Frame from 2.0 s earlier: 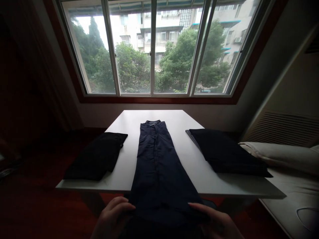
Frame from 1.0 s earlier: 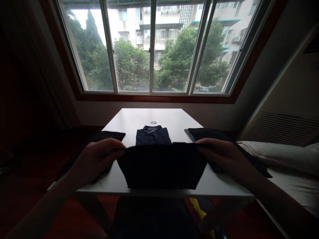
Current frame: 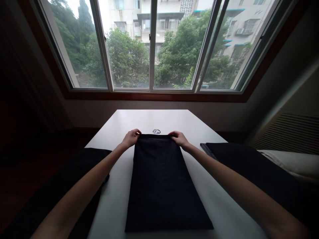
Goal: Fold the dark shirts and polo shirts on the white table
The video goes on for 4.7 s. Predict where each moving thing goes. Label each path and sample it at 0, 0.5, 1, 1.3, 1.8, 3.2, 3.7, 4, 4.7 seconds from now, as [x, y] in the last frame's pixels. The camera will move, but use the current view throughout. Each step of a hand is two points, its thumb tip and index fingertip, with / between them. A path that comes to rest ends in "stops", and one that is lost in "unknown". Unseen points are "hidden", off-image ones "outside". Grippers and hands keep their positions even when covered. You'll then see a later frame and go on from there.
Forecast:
left hand: [139, 136]/[142, 135] [139, 137]/[142, 135] [159, 147]/[155, 141] [154, 145]/[149, 139] [139, 141]/[138, 143] [137, 143]/[136, 142] [137, 143]/[136, 143] [137, 143]/[136, 142] outside/[174, 215]
right hand: [171, 138]/[168, 136] [172, 136]/[169, 133] [160, 146]/[160, 140] [162, 143]/[165, 137] [173, 140]/[174, 138] [175, 141]/[174, 140] [174, 136]/[172, 136] [164, 143]/[160, 141] [211, 226]/[183, 201]

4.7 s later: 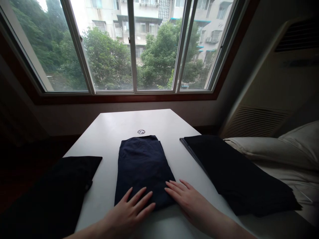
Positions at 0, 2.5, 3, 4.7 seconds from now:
navy blue collared shirt: [143, 170] [240, 159] [230, 172] [197, 158]
black polo shirt with striped sleeve: [52, 196] [52, 196] [52, 196] [22, 233]
right hand: [185, 204]/[163, 189] [263, 107]/[264, 110] [220, 125]/[220, 126] [190, 137]/[189, 133]

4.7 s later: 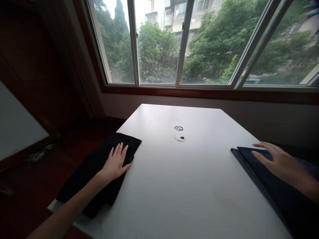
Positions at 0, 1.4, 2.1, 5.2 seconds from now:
black polo shirt with striped sleeve: [100, 171] [101, 171] [105, 172] [182, 215]
left hand: [130, 163]/[128, 147] [113, 174]/[119, 176] [89, 198]/[100, 167] [83, 111]/[122, 130]
right hand: [254, 153]/[252, 147] [128, 189]/[123, 171] [131, 150]/[128, 150] unknown

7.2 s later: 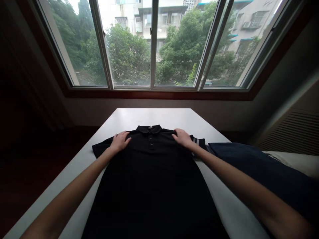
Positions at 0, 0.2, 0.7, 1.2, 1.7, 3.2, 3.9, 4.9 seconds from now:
black polo shirt with striped sleeve: [152, 178] [152, 178] [153, 183] [154, 184] [153, 185] [154, 184] [147, 184] [146, 188]
left hand: [129, 139]/[129, 135] [137, 142]/[134, 137] [118, 138]/[118, 138] [102, 147]/[97, 149] [107, 142]/[100, 142] [109, 163]/[115, 156] [108, 161]/[109, 152] [118, 163]/[121, 155]
right hand: [173, 136]/[174, 132] [162, 141]/[165, 137] [170, 141]/[173, 136] [171, 140]/[173, 136] [171, 140]/[173, 136] [170, 140]/[171, 136] [132, 138]/[133, 137] [123, 140]/[120, 137]

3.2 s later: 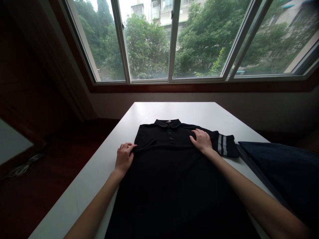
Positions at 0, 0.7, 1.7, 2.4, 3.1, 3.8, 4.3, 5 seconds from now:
black polo shirt with striped sleeve: [173, 176] [167, 175] [166, 178] [169, 173] [168, 171] [170, 173] stops
left hand: [131, 152]/[137, 146] [131, 150]/[132, 142] [139, 152]/[142, 145] [141, 154]/[143, 145] [130, 147]/[131, 146] stops
right hand: [191, 135]/[192, 131] [151, 131]/[152, 130] [143, 132]/[140, 129] [137, 130]/[139, 125] unknown

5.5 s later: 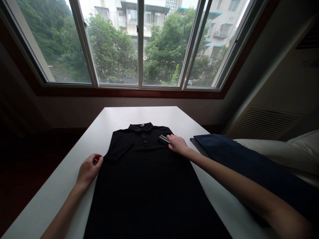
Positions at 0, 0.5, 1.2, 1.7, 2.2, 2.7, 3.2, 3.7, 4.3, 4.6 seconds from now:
black polo shirt with striped sleeve: [148, 178] [148, 179] [148, 180] [148, 180] [148, 180] [148, 180] [148, 180] [148, 178] [150, 204] [154, 218]
left hand: [103, 157]/[102, 158] [103, 158]/[102, 158] [103, 157]/[102, 158] [103, 158]/[102, 159] [103, 158]/[102, 158] [103, 158]/[102, 158] [103, 158]/[102, 158] [103, 158]/[102, 158] [103, 160]/[101, 159] [104, 173]/[98, 167]
right hand: [171, 144]/[168, 139] [172, 143]/[168, 141] [170, 145]/[167, 143] [164, 144]/[162, 145] [176, 145]/[175, 145] [182, 146]/[179, 144] [186, 148]/[182, 145] [164, 135]/[165, 130] [191, 161]/[192, 160] outside

